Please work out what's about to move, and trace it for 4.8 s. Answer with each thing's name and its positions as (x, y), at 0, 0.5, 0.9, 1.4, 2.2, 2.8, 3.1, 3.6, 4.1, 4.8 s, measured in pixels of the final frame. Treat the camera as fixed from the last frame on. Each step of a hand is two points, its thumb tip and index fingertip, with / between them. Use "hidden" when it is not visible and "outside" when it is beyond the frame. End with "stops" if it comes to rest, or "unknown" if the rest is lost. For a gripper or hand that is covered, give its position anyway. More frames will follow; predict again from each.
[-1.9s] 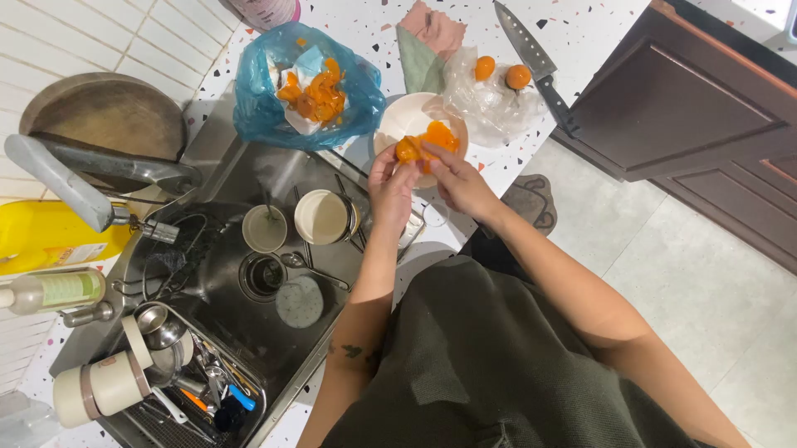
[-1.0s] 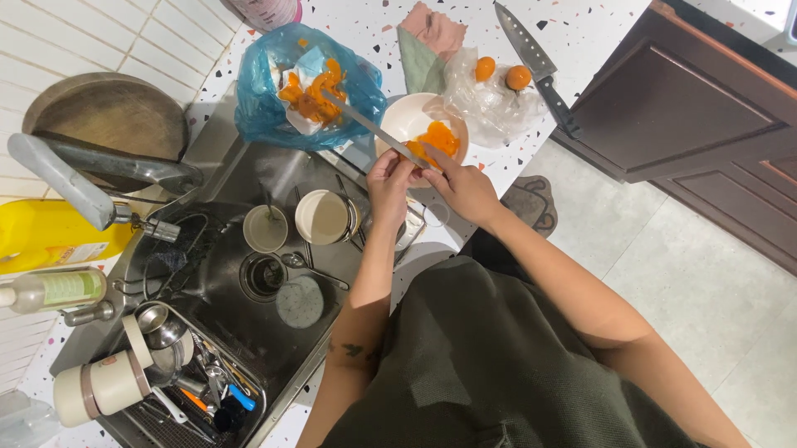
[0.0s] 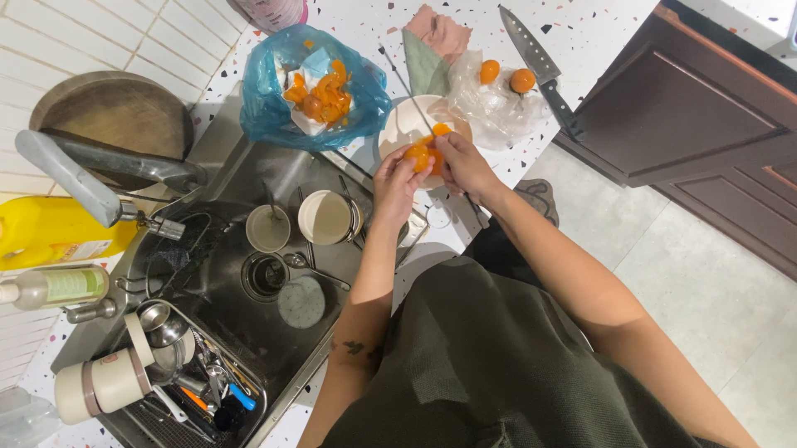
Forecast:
long serrated knife with black handle: (428, 127) (411, 144) (410, 144) (408, 145) (404, 142) (406, 142) (403, 139) (401, 140) (409, 131) (423, 122)
left hand: (414, 157)/(412, 146) (408, 152)/(406, 152) (413, 155)/(410, 144) (425, 154)/(413, 130) (424, 152)/(417, 130) (425, 151)/(417, 130) (422, 150)/(415, 129) (418, 155)/(413, 133) (422, 153)/(418, 132) (421, 157)/(421, 131)
right hand: (440, 136)/(435, 148) (435, 169)/(428, 151) (444, 168)/(432, 149) (442, 168)/(432, 148) (435, 166)/(429, 142) (436, 165)/(430, 143) (431, 164)/(431, 148) (429, 164)/(426, 146) (435, 149)/(428, 136) (446, 139)/(438, 137)

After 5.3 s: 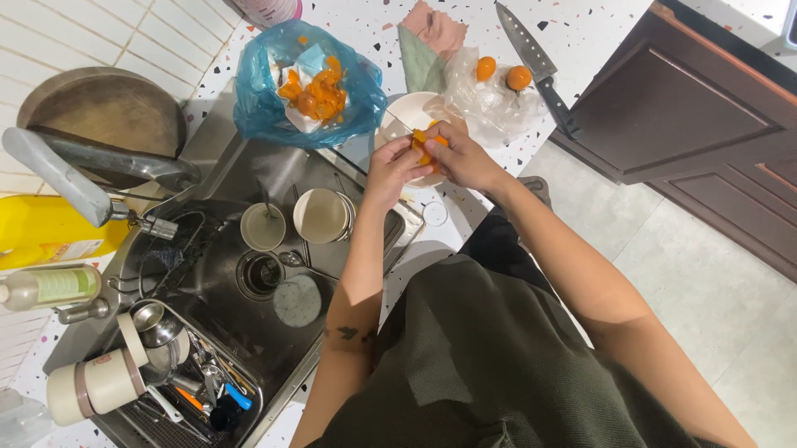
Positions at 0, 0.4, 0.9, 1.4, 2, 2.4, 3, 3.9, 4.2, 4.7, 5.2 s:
long serrated knife with black handle: (410, 129) (431, 111) (403, 138) (424, 124) (415, 136) (418, 133) (401, 136) (423, 121) (424, 120) (394, 140) (393, 138)
left hand: (420, 148)/(419, 136) (415, 145)/(413, 133) (408, 138)/(409, 136) (415, 138)/(414, 124) (418, 144)/(407, 118) (414, 142)/(404, 119) (415, 144)/(409, 121) (415, 147)/(409, 121) (417, 153)/(412, 125) (411, 148)/(404, 122) (409, 145)/(406, 122)
right hand: (429, 139)/(423, 143) (447, 120)/(439, 122) (435, 155)/(423, 134) (448, 143)/(433, 135) (439, 153)/(426, 135) (445, 154)/(428, 136) (432, 161)/(422, 139) (443, 139)/(433, 136) (443, 140)/(435, 140) (430, 164)/(422, 136) (426, 164)/(418, 139)

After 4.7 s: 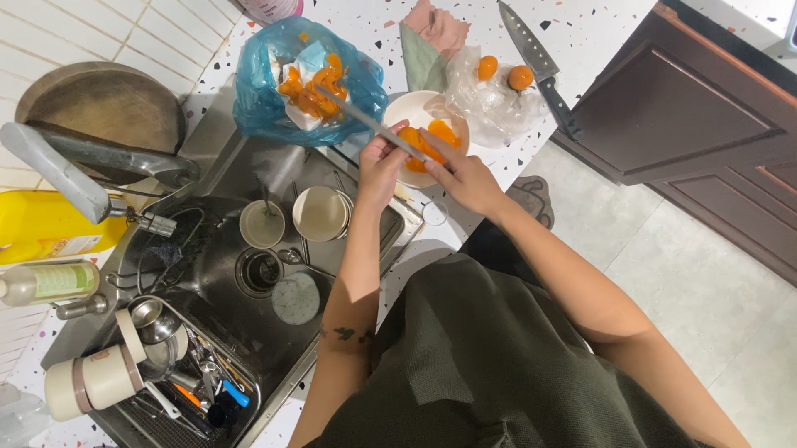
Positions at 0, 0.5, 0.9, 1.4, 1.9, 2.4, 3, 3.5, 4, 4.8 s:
long serrated knife with black handle: (394, 138) (394, 136) (397, 132) (400, 127) (410, 128) (396, 139) (395, 138) (390, 143) (390, 143) (397, 138)
left hand: (411, 147)/(404, 121) (410, 144)/(406, 121) (411, 148)/(409, 122) (412, 154)/(409, 128) (398, 141)/(399, 121) (402, 140)/(404, 122) (396, 142)/(403, 126) (394, 140)/(393, 127) (392, 141)/(389, 127) (402, 142)/(398, 134)
right hand: (430, 162)/(422, 135) (426, 163)/(418, 137) (423, 155)/(418, 137) (420, 148)/(417, 136) (434, 151)/(427, 136) (424, 166)/(420, 137) (426, 164)/(418, 139) (424, 170)/(415, 142) (425, 171)/(416, 140) (426, 163)/(417, 143)

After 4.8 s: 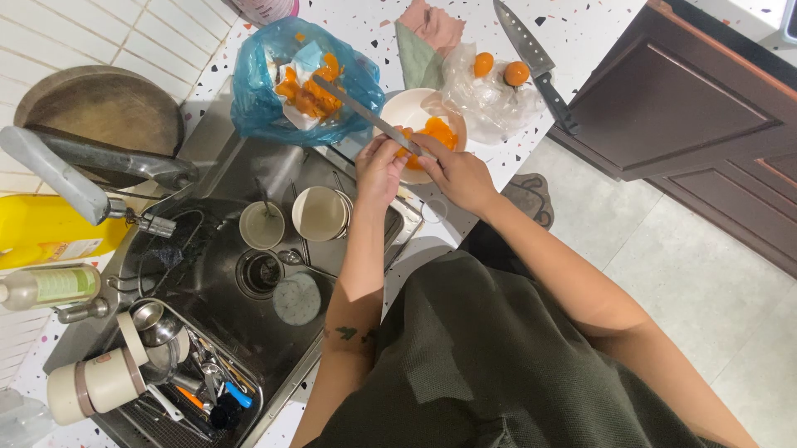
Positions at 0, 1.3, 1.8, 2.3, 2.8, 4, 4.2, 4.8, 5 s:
long serrated knife with black handle: (394, 134) (438, 127) (408, 131) (394, 145) (398, 137) (461, 116) (508, 44) outside outside
small peeled orange fruit: (402, 143) (411, 153) (416, 155) (414, 155) (411, 156) (415, 166) (414, 159) (313, 103) (318, 91)
small round orange fruit: (482, 65) (482, 65) (482, 65) (482, 65) (482, 65) (482, 65) (482, 65) (523, 17) (500, 6)
left hand: (399, 138)/(395, 130) (414, 147)/(415, 135) (418, 152)/(413, 142) (413, 153)/(413, 152) (412, 150)/(413, 154) (424, 170)/(426, 161) (423, 155)/(426, 151) (323, 98)/(313, 74) (373, 97)/(366, 80)
right hand: (423, 159)/(414, 139) (432, 151)/(436, 154) (429, 164)/(431, 146) (433, 171)/(427, 140) (431, 163)/(424, 142) (446, 138)/(455, 131) (515, 70)/(514, 61) (516, 37)/(524, 17) (497, 38)/(500, 7)

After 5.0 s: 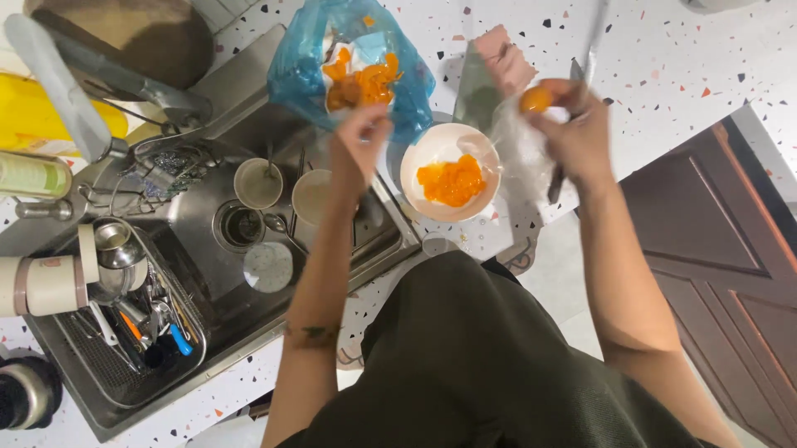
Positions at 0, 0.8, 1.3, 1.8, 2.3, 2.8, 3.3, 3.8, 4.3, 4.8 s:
long serrated knife with black handle: (588, 77) (338, 193) (355, 186) (362, 183) (358, 183) (367, 187) (336, 200) (230, 241) (228, 242) (230, 232)
small round orange fruit: (537, 100) (263, 203) (178, 192) (216, 200) (211, 182) (218, 189) (224, 196) (248, 234) (249, 236) (244, 245)
left hand: (388, 127)/(387, 107) (283, 209)/(262, 174) (165, 177)/(142, 155) (206, 175)/(227, 180) (198, 161)/(222, 164) (167, 144)/(182, 153) (246, 194)/(234, 184) (232, 217)/(264, 217) (237, 225)/(268, 215) (234, 234)/(256, 212)
right hand: (529, 117)/(543, 89) (345, 201)/(331, 170) (366, 215)/(366, 180) (373, 212)/(377, 177) (369, 218)/(377, 185) (378, 219)/(387, 187) (345, 227)/(347, 193) (278, 266)/(260, 233) (273, 273)/(258, 243) (272, 267)/(262, 241)

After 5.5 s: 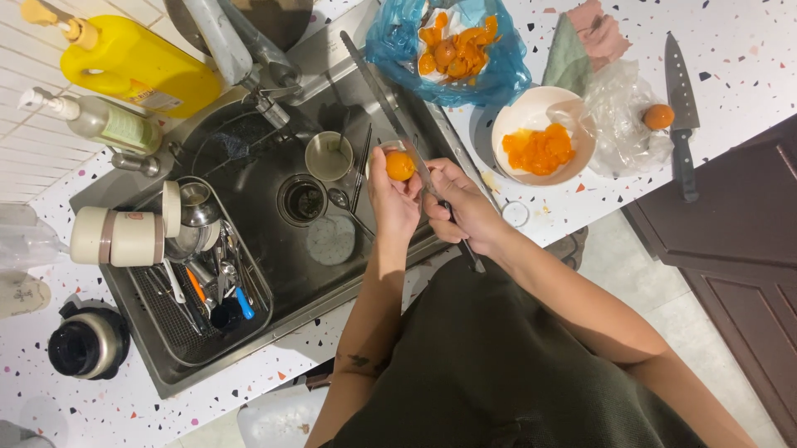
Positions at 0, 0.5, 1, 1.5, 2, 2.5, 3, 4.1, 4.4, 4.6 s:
long serrated knife with black handle: (411, 149) (382, 157) (382, 157) (449, 126) (473, 37) (350, 164) (357, 159) stops
small round orange fruit: (400, 165) (396, 158) (402, 165) (386, 180) (374, 170) (373, 156) (379, 160) (386, 178) stops
left hand: (368, 146)/(392, 146) (371, 148)/(392, 139) (379, 151)/(398, 144) (370, 160)/(393, 152) (360, 176)/(370, 148) (354, 167)/(365, 156) (357, 162)/(376, 146) (364, 170)/(380, 153) (360, 172)/(375, 153) (363, 176)/(374, 161)
right hand: (441, 168)/(423, 166) (424, 198)/(413, 162) (423, 195)/(414, 161) (456, 139)/(438, 131) (479, 44)/(493, 33) (401, 186)/(378, 144) (408, 188)/(386, 151) (412, 182)/(393, 162) stops

